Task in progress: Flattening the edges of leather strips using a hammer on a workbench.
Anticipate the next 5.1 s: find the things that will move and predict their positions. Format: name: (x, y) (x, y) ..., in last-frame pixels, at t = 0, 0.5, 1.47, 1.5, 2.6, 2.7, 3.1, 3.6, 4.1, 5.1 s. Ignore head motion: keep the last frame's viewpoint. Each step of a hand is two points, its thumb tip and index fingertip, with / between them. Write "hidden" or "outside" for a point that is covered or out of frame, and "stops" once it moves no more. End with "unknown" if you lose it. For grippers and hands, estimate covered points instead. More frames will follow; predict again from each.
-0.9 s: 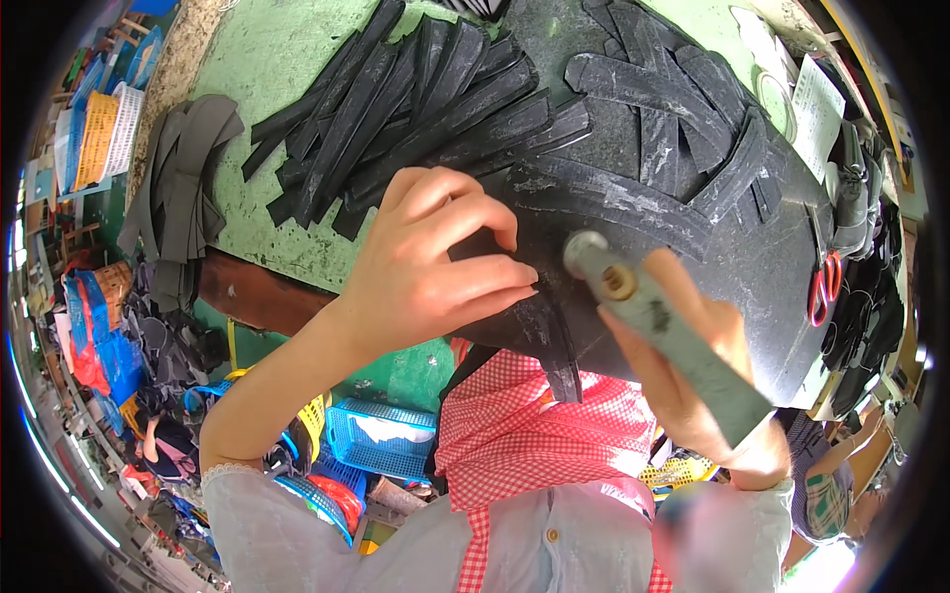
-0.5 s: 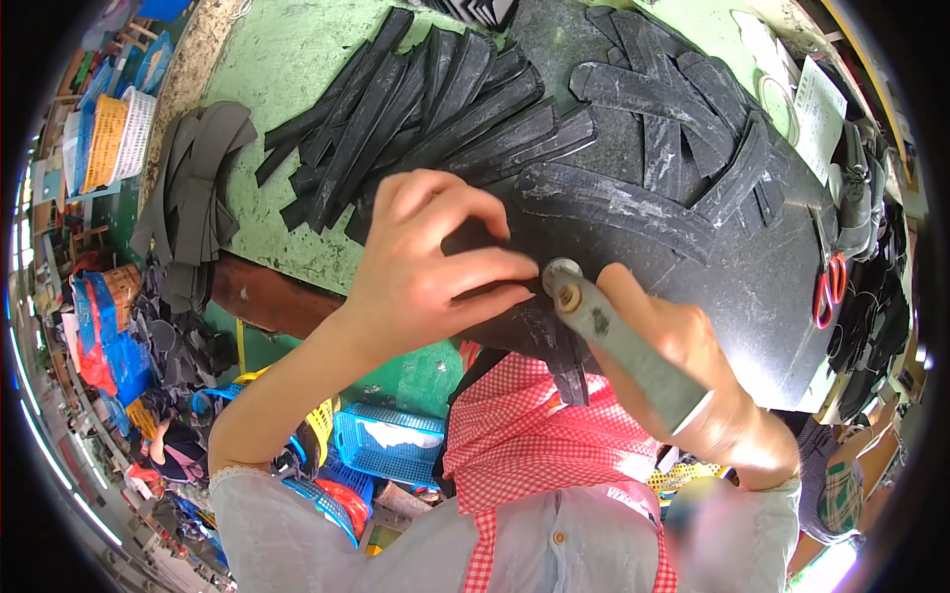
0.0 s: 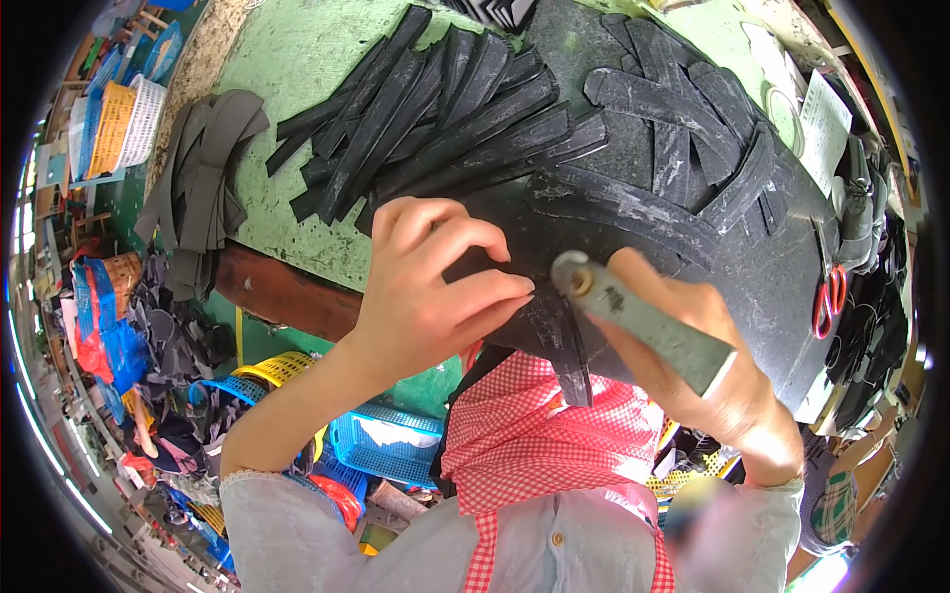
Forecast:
metal hammer: (638, 319) (598, 349) (713, 412) (715, 409) (696, 359) (691, 374) (655, 366) (609, 362) (581, 345) (765, 215)
black leather strip: (546, 314) (523, 324) (616, 328) (618, 328) (608, 315) (596, 316) (541, 299) (469, 267) (424, 261) (449, 136)
left hand: (503, 300)/(517, 284) (502, 343)/(530, 313) (607, 330)/(645, 315) (605, 329)/(645, 315) (562, 313)/(590, 302) (557, 313)/(588, 307) (526, 302)/(552, 291) (490, 294)/(513, 275) (470, 281)/(483, 256) (524, 262)/(572, 243)
right hand: (603, 321)/(613, 293) (592, 339)/(594, 306) (684, 406)/(702, 389) (685, 405)/(703, 386) (673, 361)/(680, 334) (670, 363)/(674, 334) (644, 360)/(650, 327) (610, 349)/(610, 319) (575, 335)/(573, 301) (716, 234)/(704, 204)

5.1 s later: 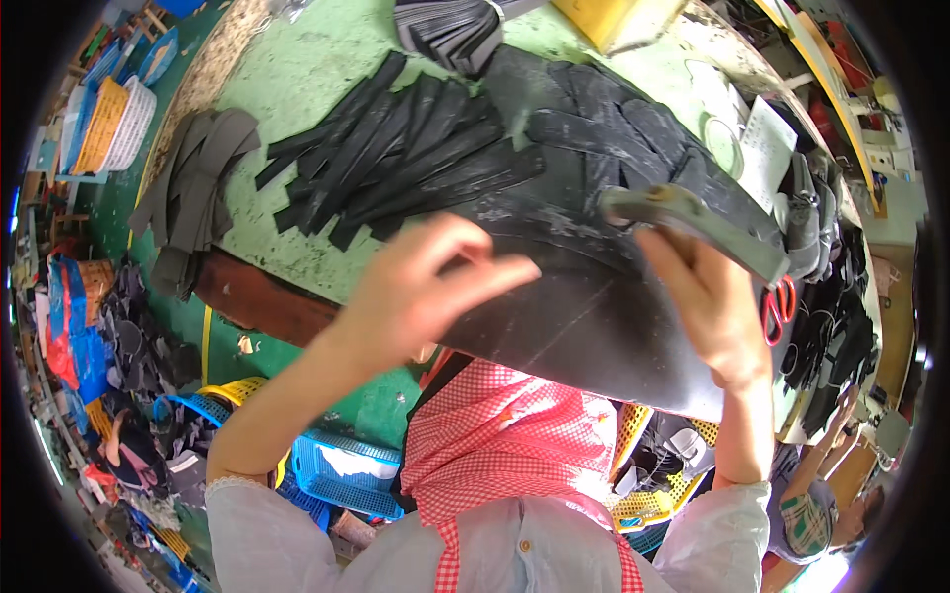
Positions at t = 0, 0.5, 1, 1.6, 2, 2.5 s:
metal hammer: (695, 225) (745, 323) (638, 426) (660, 407) (652, 382) (620, 380)
black leather strip with glue marks: (557, 230) (557, 256) (542, 347) (552, 339) (543, 336) (515, 323)
left hand: (476, 274)/(518, 256) (608, 293)/(621, 276) (555, 353)/(593, 334) (553, 343)/(584, 335) (522, 331)/(554, 320) (506, 323)/(533, 308)
right hand: (648, 245)/(637, 220) (707, 333)/(714, 302) (618, 427)/(631, 401) (632, 405)/(646, 377) (629, 383)/(641, 360) (607, 372)/(614, 346)

